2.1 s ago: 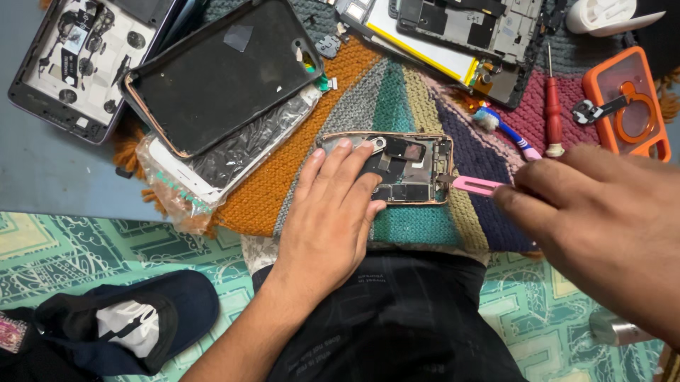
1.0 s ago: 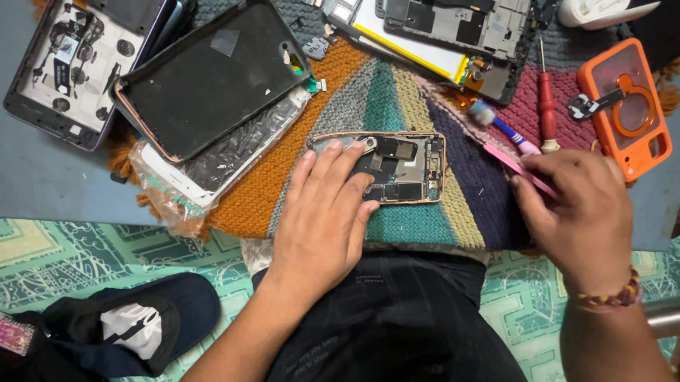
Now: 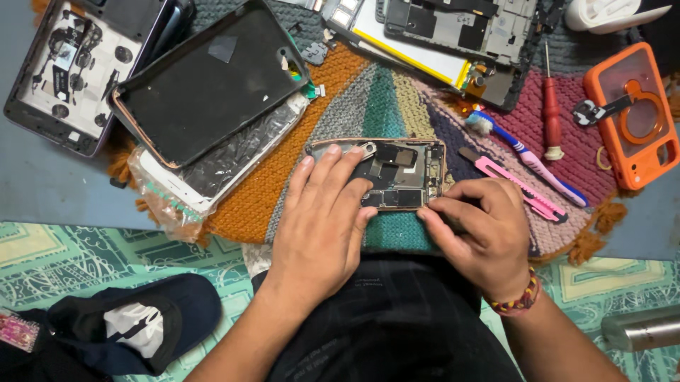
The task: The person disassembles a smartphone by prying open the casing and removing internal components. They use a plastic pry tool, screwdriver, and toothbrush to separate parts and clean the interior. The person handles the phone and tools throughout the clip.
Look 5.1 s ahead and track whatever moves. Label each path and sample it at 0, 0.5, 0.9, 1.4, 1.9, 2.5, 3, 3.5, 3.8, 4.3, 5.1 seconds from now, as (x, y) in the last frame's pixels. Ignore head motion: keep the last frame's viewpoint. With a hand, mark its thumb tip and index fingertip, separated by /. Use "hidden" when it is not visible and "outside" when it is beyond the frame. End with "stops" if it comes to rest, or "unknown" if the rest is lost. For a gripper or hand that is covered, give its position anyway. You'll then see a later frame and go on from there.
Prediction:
right hand: (424, 215)/(435, 204) (427, 214)/(434, 201) (457, 197)/(430, 167) (439, 208)/(430, 163) (439, 209)/(429, 164) (457, 206)/(430, 165) (460, 210)/(434, 167) (441, 215)/(417, 169) (414, 227)/(434, 165) (402, 229)/(432, 162) (406, 213)/(418, 160)

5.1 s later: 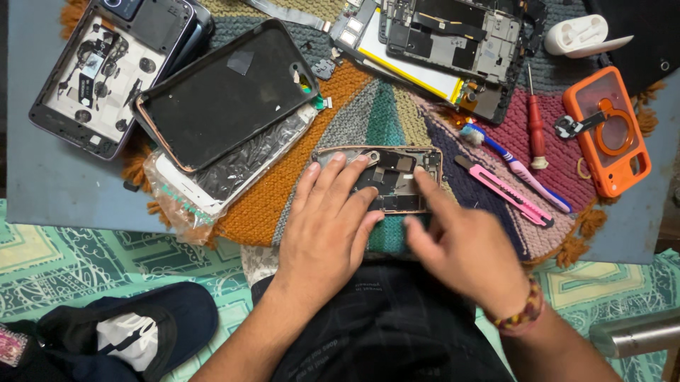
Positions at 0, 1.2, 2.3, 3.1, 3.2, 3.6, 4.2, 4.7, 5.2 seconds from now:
red screwdriver: (534, 119) (534, 119) (534, 119) (534, 119) (534, 119) (534, 119) (534, 119) (535, 118) (582, 128)
right hand: (410, 220)/(420, 169) (436, 168)/(440, 151) (447, 177)/(453, 163) (451, 173)/(456, 138) (453, 174)/(452, 137) (452, 176)/(454, 144) (492, 171)/(504, 145) (537, 167)/(548, 156) (598, 127)/(585, 122)

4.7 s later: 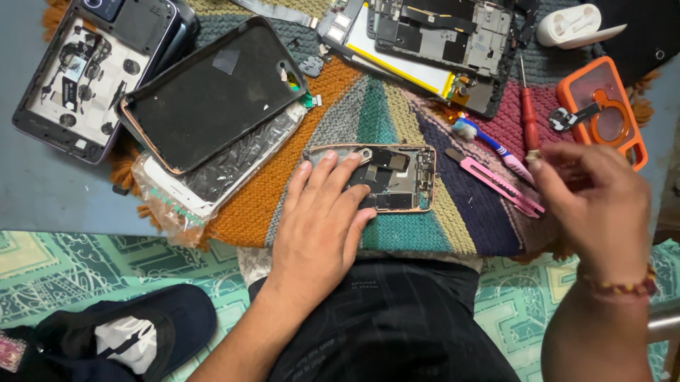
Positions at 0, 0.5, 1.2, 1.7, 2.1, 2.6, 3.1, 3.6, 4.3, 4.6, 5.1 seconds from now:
red screwdriver: (528, 112) (575, 121) (482, 161) (464, 155) (444, 156) (470, 149) (456, 152) (472, 155) (461, 155) (447, 142) (443, 137)
right hand: (532, 162)/(543, 151) (591, 119)/(578, 114) (497, 158)/(503, 152) (473, 151)/(496, 150) (457, 175)/(461, 158) (469, 166)/(483, 151) (469, 168)/(459, 148) (471, 177)/(470, 147) (476, 180)/(469, 159) (463, 163)/(450, 138) (458, 159)/(445, 132)

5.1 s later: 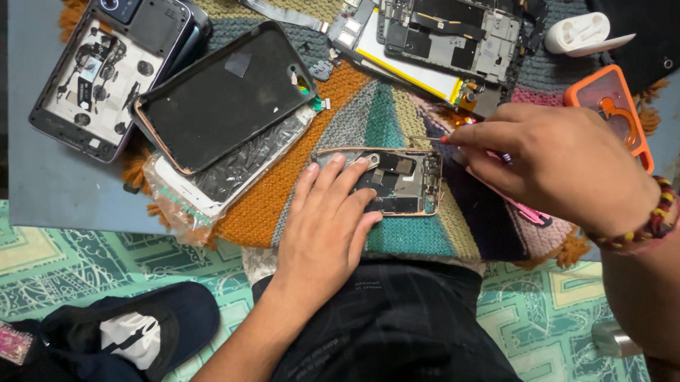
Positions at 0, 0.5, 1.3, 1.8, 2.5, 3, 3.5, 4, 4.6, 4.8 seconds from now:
red screwdriver: (455, 141) (493, 164) (482, 165) (474, 164) (447, 160) (450, 160) (457, 160) (451, 162) (453, 162) (466, 163)
right hand: (469, 163)/(456, 136) (486, 179)/(496, 163) (491, 177)/(495, 164) (488, 179)/(488, 166) (469, 175)/(483, 167) (473, 172)/(479, 164) (473, 174)/(490, 160) (476, 181)/(474, 156) stops

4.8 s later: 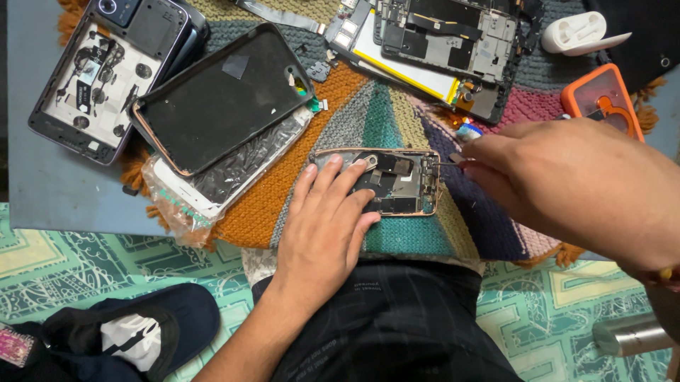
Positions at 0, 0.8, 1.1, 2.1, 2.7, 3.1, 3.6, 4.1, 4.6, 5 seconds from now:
red screwdriver: (467, 163) (482, 167) (463, 163) (485, 201) (471, 196) (482, 201) (489, 184) (472, 171) stops
opened rose-gold smartphone: (374, 181) (374, 181) (374, 181) (384, 181) (395, 179) (398, 182) (390, 185) stops
small narrow circuit board: (428, 188) (428, 188) (428, 188) (438, 186) (450, 180) (451, 179) (443, 183) (444, 192) stops
left hand: (376, 218)/(368, 192) (376, 219)/(369, 193) (376, 218)/(369, 193) (379, 217)/(371, 189) (373, 201)/(372, 194) (368, 187)/(371, 184) (367, 184)/(370, 190) (374, 189)/(377, 197) (388, 216)/(378, 184) (386, 216)/(377, 185)
right hand: (479, 181)/(478, 155) (479, 183)/(479, 149) (489, 182)/(480, 159) (455, 210)/(473, 163) (445, 204)/(469, 165) (457, 205)/(473, 174) (477, 196)/(502, 168) (443, 234)/(466, 201) (439, 215)/(448, 206) (445, 217)/(458, 201)

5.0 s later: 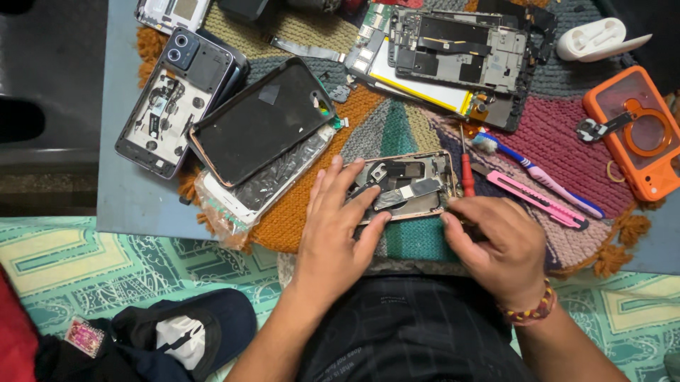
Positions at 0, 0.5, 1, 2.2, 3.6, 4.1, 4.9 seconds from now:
blue and pink toothbrush: (539, 174) (539, 174) (539, 174) (481, 220) (446, 229) (444, 227) (451, 226)
right hand: (446, 220)/(456, 204) (470, 213)/(481, 197) (478, 207)/(484, 195) (493, 245)/(500, 226) (459, 265)/(460, 241) (460, 264)/(459, 239) (464, 268)/(460, 238)

